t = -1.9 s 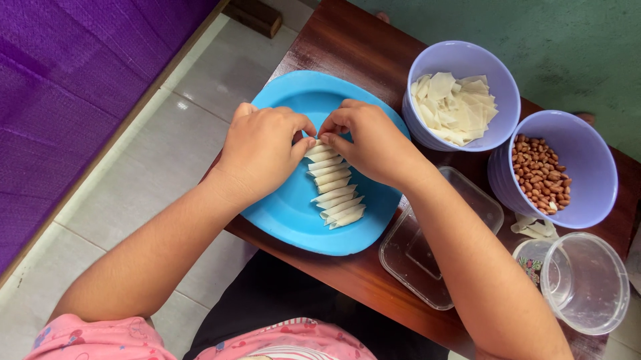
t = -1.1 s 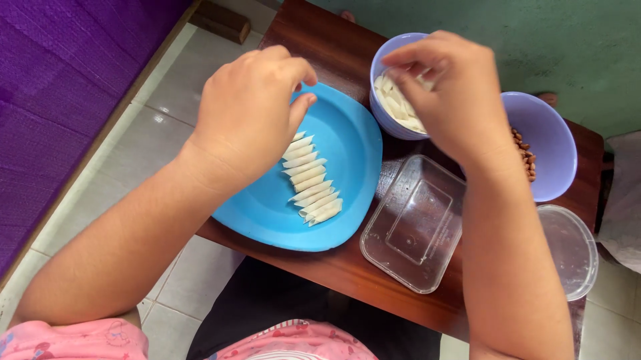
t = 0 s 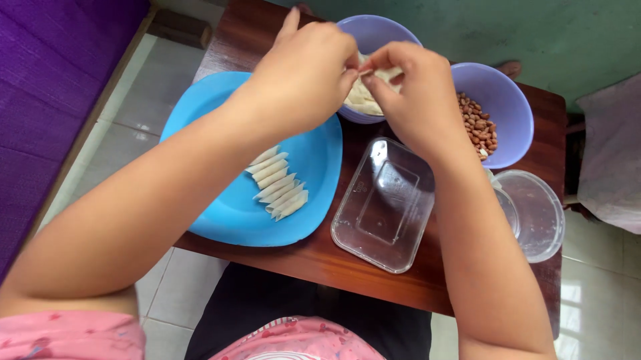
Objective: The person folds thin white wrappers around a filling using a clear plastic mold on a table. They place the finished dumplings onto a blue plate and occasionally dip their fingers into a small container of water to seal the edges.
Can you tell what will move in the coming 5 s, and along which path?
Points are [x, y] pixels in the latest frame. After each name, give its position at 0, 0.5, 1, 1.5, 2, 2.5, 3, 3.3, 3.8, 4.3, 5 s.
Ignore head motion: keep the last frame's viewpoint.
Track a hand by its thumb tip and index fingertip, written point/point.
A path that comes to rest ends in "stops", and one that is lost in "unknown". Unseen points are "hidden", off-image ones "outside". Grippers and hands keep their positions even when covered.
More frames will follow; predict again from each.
white wrapper for a peanut roll: [365, 68] [409, 240] [404, 227] [400, 227] [394, 225] [400, 218] [401, 214] [406, 215] [406, 215] [406, 215] [399, 224]
left hand: [350, 67]/[346, 83] [395, 245]/[406, 234] [391, 254]/[404, 225] [395, 247]/[390, 233] [380, 260]/[387, 230] [394, 264]/[392, 223] [393, 254]/[390, 221] [420, 248]/[425, 223] [437, 113]/[440, 118] [437, 109]/[443, 116] [466, 241]/[455, 238]
right hand: [367, 76]/[362, 74] [407, 252]/[407, 231] [407, 239]/[404, 234] [396, 248]/[396, 242] [402, 242]/[395, 233] [398, 248]/[399, 227] [402, 245]/[399, 222] [460, 252]/[457, 230] [463, 135]/[459, 134] [452, 135]/[451, 129] [470, 231]/[475, 221]

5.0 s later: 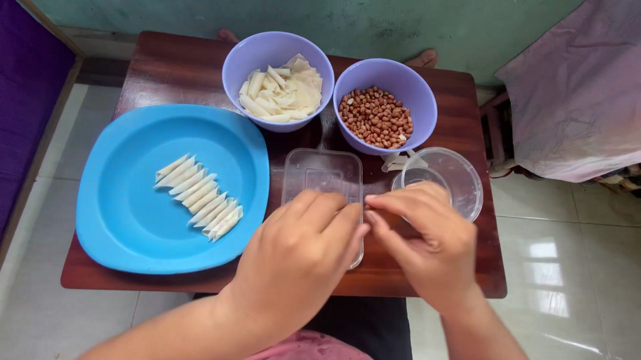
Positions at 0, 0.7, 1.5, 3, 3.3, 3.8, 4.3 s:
white wrapper for a peanut roll: [330, 219] [325, 230] [323, 233] [326, 236] stops
left hand: [360, 221]/[353, 221] [320, 247]/[322, 243] [319, 246]/[317, 249] [320, 253]/[325, 251] [321, 254]/[325, 246] [325, 249]/[323, 241] [327, 245]/[322, 238]
right hand: [368, 211]/[369, 202] [339, 235]/[336, 227] [334, 250]/[322, 239] [332, 248]/[329, 243] [331, 247]/[330, 242] [333, 245]/[333, 237] [334, 246]/[336, 240]

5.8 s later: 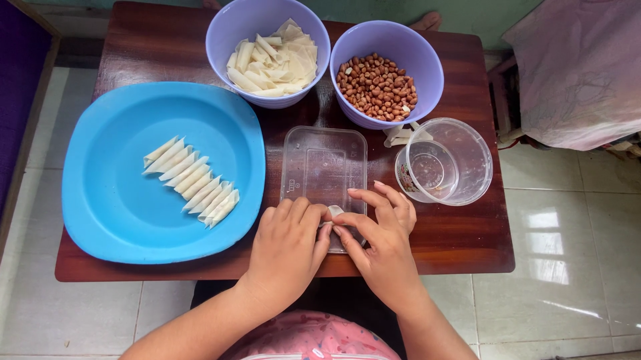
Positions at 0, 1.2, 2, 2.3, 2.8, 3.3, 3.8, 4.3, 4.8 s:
right hand: [338, 227]/[336, 220] [338, 225]/[336, 219] [338, 224]/[336, 218] [339, 224]/[335, 215] [439, 180]/[417, 185] [437, 188]/[445, 207] [408, 225]/[389, 208] [353, 226]/[334, 217] [356, 225]/[336, 216]

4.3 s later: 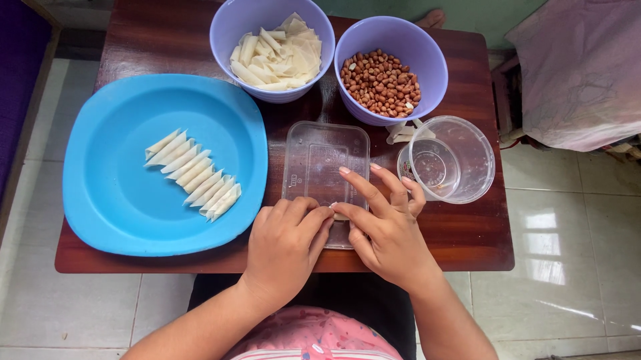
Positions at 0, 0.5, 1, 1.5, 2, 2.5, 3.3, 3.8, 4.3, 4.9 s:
right hand: [354, 222]/[335, 213] [358, 221]/[338, 212] [347, 220]/[334, 208] [335, 222]/[334, 214] [336, 217]/[334, 211] [336, 216]/[335, 212] [334, 212]/[333, 206] [333, 213]/[332, 205] stops

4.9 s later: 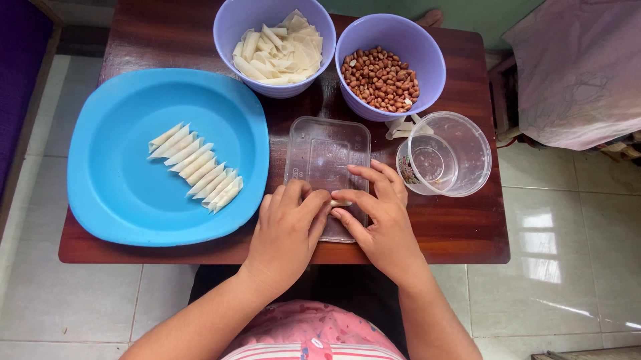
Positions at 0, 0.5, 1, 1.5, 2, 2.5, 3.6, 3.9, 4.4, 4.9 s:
white wrapper for a peanut roll: [335, 203] [332, 204] [334, 203] [337, 208] [334, 211] [293, 228] [151, 132] [159, 134] [158, 135] [147, 136]
left hand: [327, 210]/[325, 204] [329, 208]/[325, 203] [328, 213]/[336, 189] [330, 214]/[334, 204] [330, 218]/[335, 205] [284, 234]/[285, 225] [133, 138]/[135, 139] [139, 137]/[141, 144] [144, 140]/[140, 138] [140, 142]/[131, 135]
right hand: [335, 210]/[334, 197] [334, 208]/[333, 200] [340, 208]/[340, 203] [333, 220]/[335, 201] [343, 216]/[340, 207] [302, 231]/[295, 225] [147, 128]/[140, 125] [150, 131]/[148, 128] [150, 129]/[148, 127] [152, 130]/[140, 125]

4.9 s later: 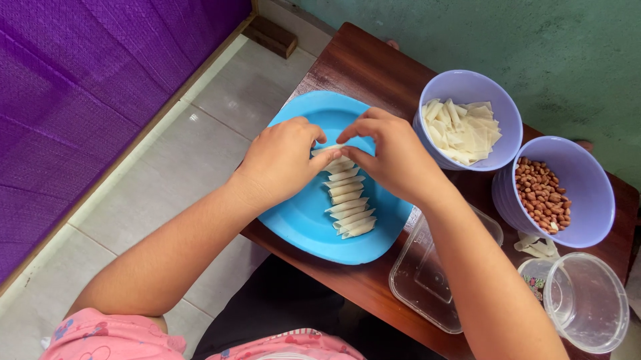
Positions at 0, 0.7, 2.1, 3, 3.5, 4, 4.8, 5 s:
white wrapper for a peanut roll: [329, 150] [331, 147] [333, 148] hidden hidden [344, 146] stops
thin white wrapper: hidden hidden hidden hidden hidden [518, 252] [495, 291] [486, 292]
left hand: [329, 155]/[318, 144] [328, 173]/[323, 146] [324, 162]/[326, 144] [447, 99]/[461, 109] [443, 100]/[453, 106] [523, 258]/[516, 249] [484, 295]/[501, 294] [489, 302]/[496, 292]
right hand: [346, 152]/[339, 144] [351, 175]/[347, 168] [352, 154]/[347, 141] [493, 133]/[473, 129] [485, 125]/[484, 134] [516, 259]/[522, 243] [492, 292]/[488, 287] [487, 294]/[484, 288]

